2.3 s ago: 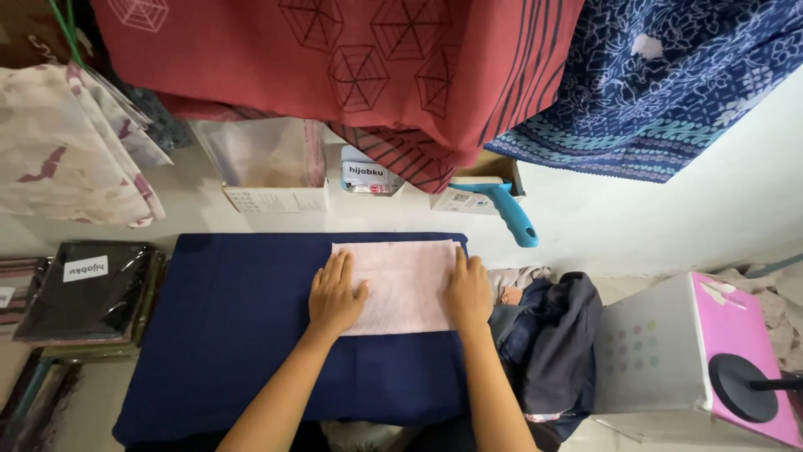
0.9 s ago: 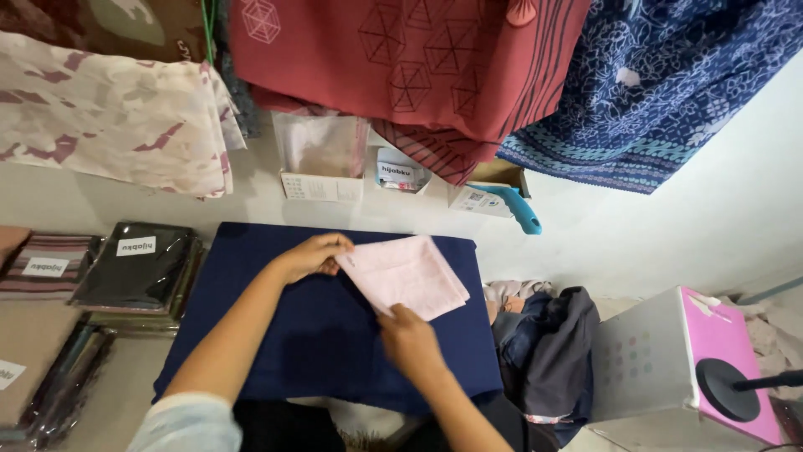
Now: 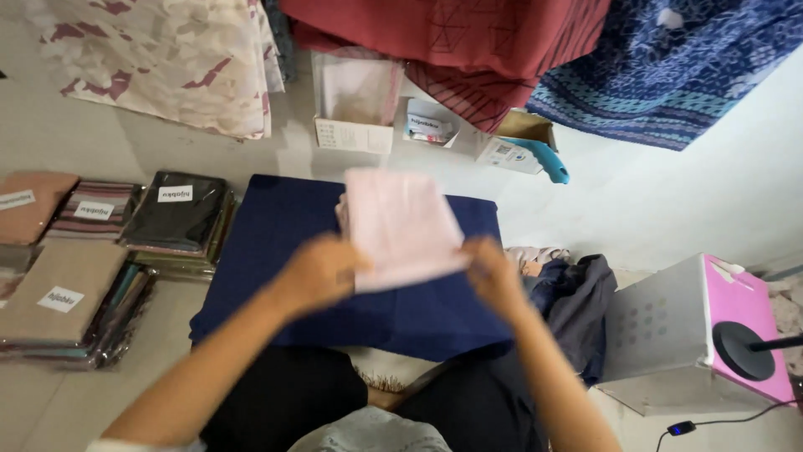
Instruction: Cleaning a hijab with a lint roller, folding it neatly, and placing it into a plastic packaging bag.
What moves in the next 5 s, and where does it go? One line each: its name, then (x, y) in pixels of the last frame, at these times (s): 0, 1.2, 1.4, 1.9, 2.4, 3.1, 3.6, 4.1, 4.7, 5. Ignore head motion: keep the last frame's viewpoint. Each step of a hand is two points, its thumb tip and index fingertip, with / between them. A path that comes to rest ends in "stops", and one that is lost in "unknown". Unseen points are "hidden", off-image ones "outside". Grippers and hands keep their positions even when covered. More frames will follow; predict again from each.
pink patterned hijab: (401, 230) (366, 242) (363, 243) (359, 245) (386, 221) (391, 259) (382, 254) (381, 253) (417, 260) (419, 261)
left hand: (358, 276)/(362, 268) (327, 238)/(328, 241) (323, 237)/(322, 246) (337, 240)/(314, 244) (350, 240)/(338, 206) (357, 266)/(354, 271) (350, 244)/(341, 243) (353, 242)/(348, 247) (367, 176)/(364, 165) (329, 66)/(323, 48)
right hand: (466, 260)/(459, 251) (403, 219)/(407, 225) (398, 219)/(403, 224) (377, 223)/(402, 223) (421, 229)/(433, 205) (427, 254)/(432, 262) (414, 236)/(419, 222) (373, 250)/(366, 227) (421, 251)/(406, 239) (422, 251)/(409, 239)

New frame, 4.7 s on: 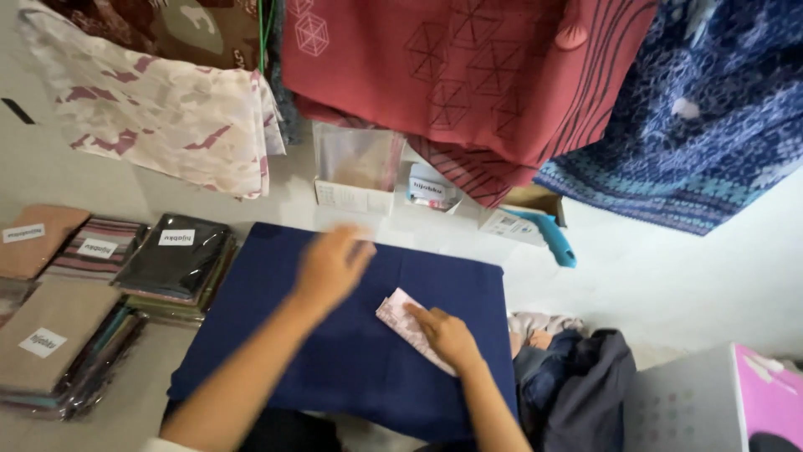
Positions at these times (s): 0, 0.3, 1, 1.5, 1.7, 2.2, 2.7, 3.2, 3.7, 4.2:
pink patterned hijab: (418, 330) (420, 331) (423, 327) (425, 319) (423, 322) (422, 324) (428, 323) (399, 351) (376, 339) (364, 333)
clear plastic packaging bag: hidden hidden (317, 203) (353, 312) (327, 317) (313, 336) (314, 332) (298, 327) (297, 325) (295, 318)
left hand: (370, 245)/(367, 233) (341, 140)/(335, 124) (363, 170)/(365, 170) (394, 264)/(389, 263) (376, 304)/(372, 298) (355, 354)/(353, 346) (351, 346)/(351, 346) (340, 330)/(342, 330) (347, 336)/(346, 332) (313, 348)/(304, 336)
right hand: (423, 321)/(409, 307) (424, 321)/(412, 306) (430, 317)/(420, 301) (430, 316)/(429, 314) (431, 316)/(422, 301) (429, 314)/(420, 300) (437, 314)/(427, 298) (402, 356)/(386, 346) (369, 346)/(373, 332) (359, 331)/(352, 308)

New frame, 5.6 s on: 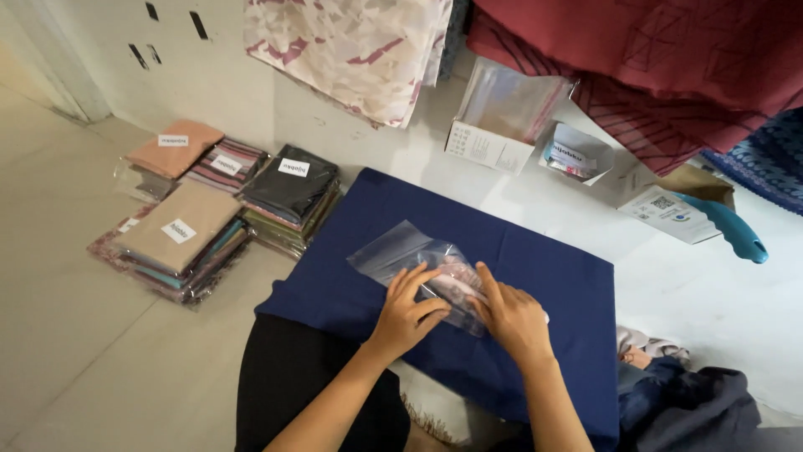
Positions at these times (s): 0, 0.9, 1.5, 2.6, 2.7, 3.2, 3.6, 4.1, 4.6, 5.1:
pink patterned hijab: (477, 293) (477, 308) (480, 309) (478, 318) (476, 314) (448, 291) (416, 268) (399, 262) (396, 267) (409, 273)
clear plastic packaging bag: (420, 274) (423, 269) (423, 266) (423, 273) (421, 270) (418, 270) (416, 270) (407, 267) (403, 272) (424, 282)
left hand: (450, 311)/(446, 308) (441, 319)/(436, 311) (426, 327)/(445, 294) (465, 304)/(474, 274) (462, 304)/(472, 275) (461, 305)/(472, 272) (464, 301)/(472, 273) (454, 286)/(470, 263) (408, 274)/(416, 245) (425, 284)/(427, 251)
right hand: (472, 296)/(478, 267) (483, 343)/(502, 299) (462, 326)/(445, 301) (493, 384)/(498, 328) (499, 371)/(491, 331) (475, 342)/(468, 307) (445, 322)/(448, 299) (430, 320)/(431, 301) (441, 328)/(423, 308) (483, 335)/(477, 315)

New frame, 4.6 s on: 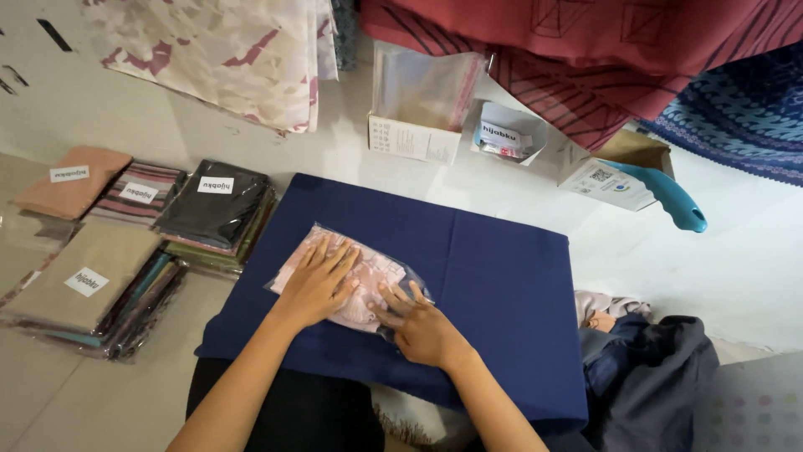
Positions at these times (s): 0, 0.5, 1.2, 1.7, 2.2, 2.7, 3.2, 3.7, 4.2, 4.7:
pink patterned hijab: (340, 280) (355, 284) (395, 299) (390, 297) (415, 269) (402, 296) (403, 307) (397, 306) (395, 306) (390, 300)
clear plastic packaging bag: (349, 284) (372, 290) (409, 302) (406, 302) (429, 271) (422, 299) (423, 310) (418, 310) (415, 310) (412, 303)
white hijabku label card: (501, 136) (501, 136) (501, 136) (501, 136) (501, 136) (501, 136) (500, 160) (500, 187) (500, 216) (411, 305)
left hand: (354, 284)/(357, 252) (374, 292)/(369, 256) (385, 293)/(381, 257) (370, 263)/(382, 242) (365, 277)/(372, 262) (375, 298)/(372, 277) (353, 284)/(350, 264) (345, 280)/(345, 262) (342, 284)/(341, 266) (352, 279)/(351, 270)
right hand: (398, 334)/(377, 316) (441, 332)/(432, 313) (406, 309)/(440, 276) (466, 280)/(471, 260) (497, 281)/(502, 281) (516, 285)/(517, 281) (515, 141)/(511, 136) (510, 137)/(511, 144) (483, 200)/(489, 206) (407, 313)/(405, 297)

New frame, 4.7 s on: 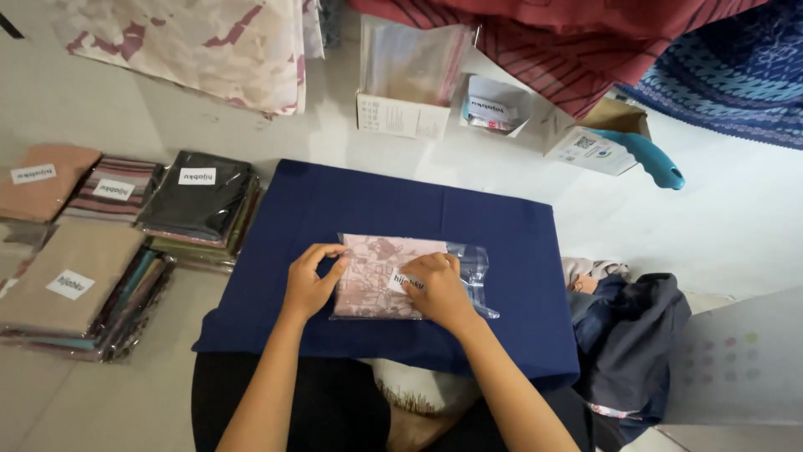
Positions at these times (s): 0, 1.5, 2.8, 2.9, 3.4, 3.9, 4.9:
white hijabku label card: (408, 281) (480, 270) (436, 273) (435, 274) (425, 267) (406, 269) (390, 262)
right hand: (405, 290)/(401, 274) (491, 275)/(488, 276) (441, 270)/(448, 271) (439, 271)/(447, 270) (441, 267)/(441, 265) (425, 268)/(424, 264) (425, 264)/(407, 257)

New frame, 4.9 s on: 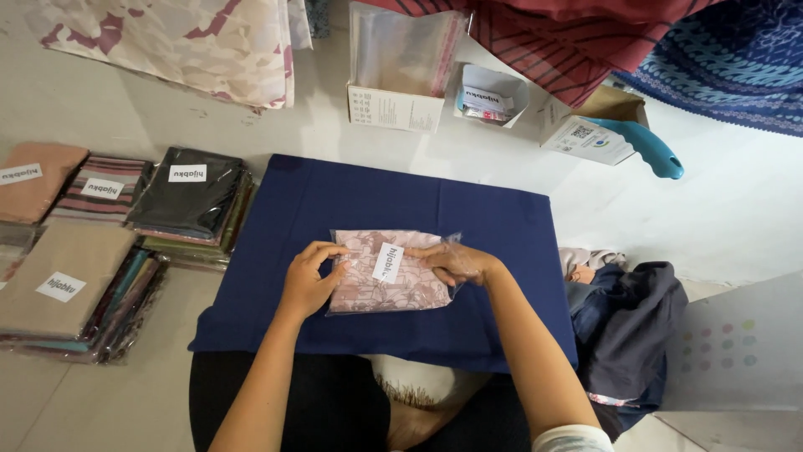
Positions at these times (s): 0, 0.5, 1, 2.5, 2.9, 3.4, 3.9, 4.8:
pink patterned hijab: (389, 270) (388, 272) (394, 284) (433, 257) (428, 254) (430, 255) (425, 258) (423, 264)
clear plastic packaging bag: (395, 270) (401, 272) (410, 283) (432, 273) (428, 256) (430, 257) (425, 258) (423, 264)
left hand: (346, 267)/(346, 256) (345, 270)/(347, 256) (404, 246)/(402, 230) (396, 313)/(392, 310) (389, 290)/(385, 289) (393, 290)/(380, 263) (433, 249)/(422, 216) (427, 254)/(426, 220)
right hand: (423, 263)/(405, 257) (477, 272)/(470, 267) (481, 300)/(484, 289) (475, 318)/(470, 315) (474, 290)/(468, 298) (467, 281)/(469, 301) (466, 283)/(482, 266) (423, 246)/(433, 226)

